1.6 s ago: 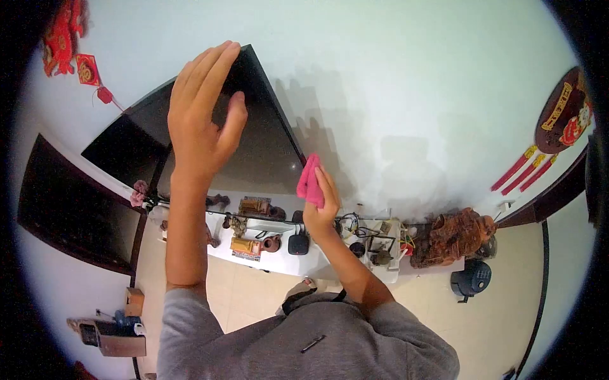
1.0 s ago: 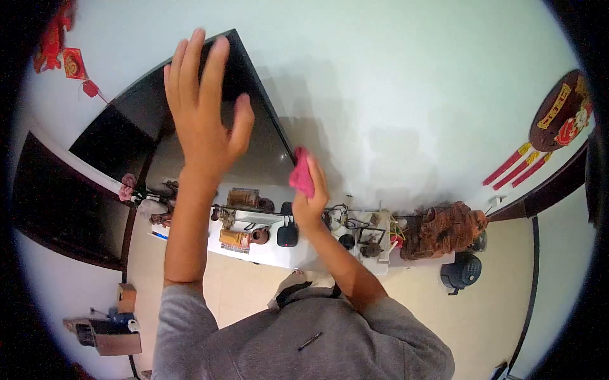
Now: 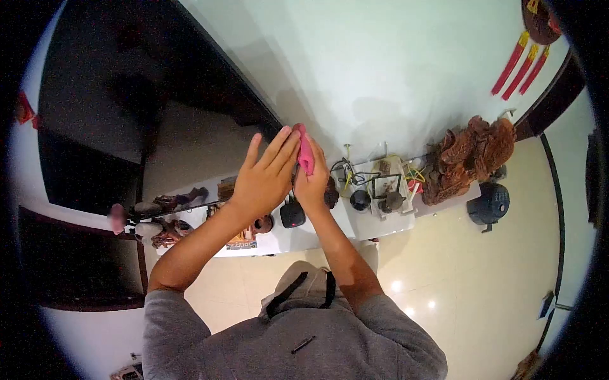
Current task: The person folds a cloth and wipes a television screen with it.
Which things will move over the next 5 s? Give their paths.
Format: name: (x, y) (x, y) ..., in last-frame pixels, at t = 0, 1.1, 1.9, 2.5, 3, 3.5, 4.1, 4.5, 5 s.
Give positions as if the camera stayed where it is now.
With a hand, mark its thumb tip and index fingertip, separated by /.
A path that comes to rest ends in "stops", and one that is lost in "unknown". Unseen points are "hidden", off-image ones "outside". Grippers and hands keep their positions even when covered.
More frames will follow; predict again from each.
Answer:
pink cloth: (304, 150) (319, 172) (244, 84) outside (152, 13) outside (60, 88) (91, 68) (89, 96)
left hand: (284, 174)/(296, 143) (308, 184)/(320, 165) (191, 107)/(184, 54) unknown
right hand: (304, 160)/(308, 136) (320, 179)/(325, 163) (236, 102)/(253, 53) (150, 4)/outside (166, 38)/outside unknown

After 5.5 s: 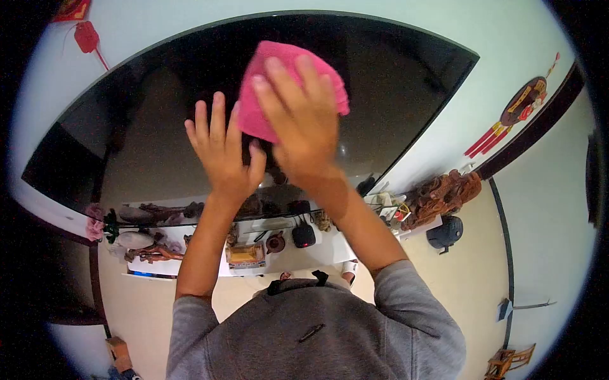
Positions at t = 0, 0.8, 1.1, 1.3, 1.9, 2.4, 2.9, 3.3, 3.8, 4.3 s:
pink cloth: (290, 91) (357, 149) (353, 163) (358, 167) (340, 171) (362, 185) (365, 182) (342, 187) (315, 192) (333, 193)
left hand: (251, 140)/(239, 101) (266, 175)/(269, 143) (284, 177)/(291, 147) (288, 181)/(296, 151) (304, 193)/(317, 172) (326, 222)/(336, 202) (321, 217)/(328, 196) (321, 201)/(335, 179) (294, 211)/(302, 208) (284, 209)/(297, 201)
right hand: (285, 120)/(263, 79) (333, 157)/(365, 138) (341, 174)/(355, 155) (338, 175)/(366, 159) (333, 180)/(352, 162) (359, 193)/(367, 177) (359, 192)/(367, 175) (338, 200)/(353, 177) (309, 206)/(331, 187) (328, 210)/(349, 186)

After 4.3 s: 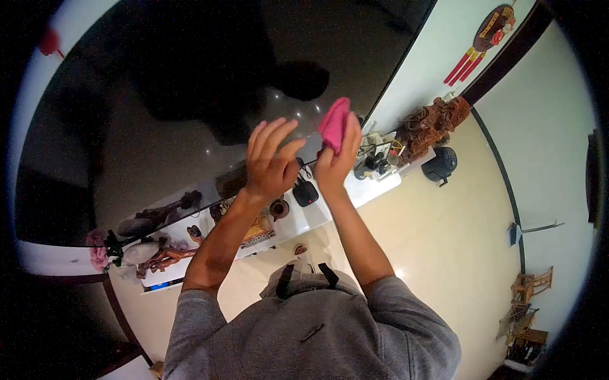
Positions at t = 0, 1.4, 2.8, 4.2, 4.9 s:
pink cloth: (335, 124) (350, 134) (342, 118) (337, 151) (361, 131)
left hand: (289, 153)/(302, 138) (324, 160)/(328, 146) (301, 148)/(299, 139) (314, 162)/(320, 153) (320, 163)/(326, 153)
right hand: (333, 145)/(350, 113) (347, 137)/(350, 127) (335, 118)/(335, 116) (334, 157)/(331, 151) (361, 133)/(366, 127)

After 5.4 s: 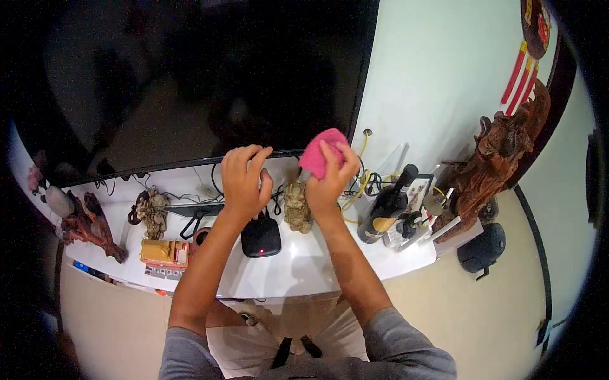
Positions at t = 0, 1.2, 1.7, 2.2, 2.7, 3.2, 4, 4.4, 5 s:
pink cloth: (324, 153) (268, 171) (254, 171) (232, 172) (198, 175) (252, 142) (243, 74) (240, 111) (203, 32)
left hand: (263, 172)/(268, 147) (247, 195)/(235, 162) (216, 188)/(208, 161) (188, 188)/(181, 166) (176, 196)/(156, 168) (228, 198)/(209, 166) (207, 129)/(201, 96) (201, 112)/(196, 77) (167, 108)/(161, 76)
right hand: (321, 169)/(322, 143) (264, 188)/(257, 177) (245, 186)/(240, 173) (228, 184)/(220, 172) (187, 189)/(181, 174) (250, 156)/(234, 132) (236, 85)/(222, 65) (233, 116)/(219, 100) (195, 47)/(180, 24)

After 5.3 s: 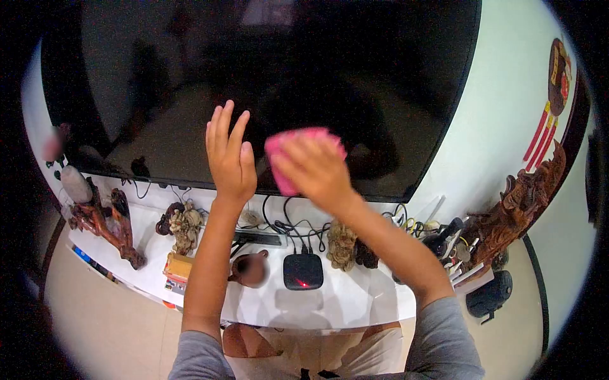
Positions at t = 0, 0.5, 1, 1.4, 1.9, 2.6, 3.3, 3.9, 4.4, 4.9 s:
pink cloth: (303, 159) (374, 156) (400, 136) outside hidden hidden hidden hidden hidden hidden
left hand: (244, 142)/(245, 112) (297, 176)/(300, 143) (304, 158)/(314, 122) outside unknown
right hand: (292, 173)/(278, 155) (359, 162)/(357, 148) (390, 141)/(399, 118) outside unknown

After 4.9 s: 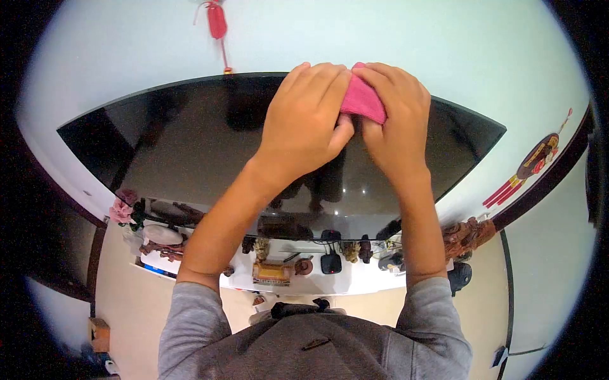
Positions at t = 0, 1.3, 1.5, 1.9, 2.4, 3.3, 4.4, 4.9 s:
pink cloth: (366, 95) (182, 93) (155, 98) (155, 99) (154, 98) (91, 118) (90, 118) (75, 122)
left hand: (341, 114)/(350, 71) (164, 107)/(162, 69) (142, 113)/(137, 78) (141, 110)/(135, 79) (144, 109)/(135, 78) (88, 123)/(79, 104) (89, 124)/(80, 107) (75, 128)/(67, 113)
right hand: (368, 107)/(362, 72) (179, 102)/(169, 76) (154, 107)/(144, 83) (150, 108)/(143, 87) (148, 106)/(142, 86) (90, 121)/(86, 108) (90, 124)/(84, 111) (76, 128)/(71, 118)

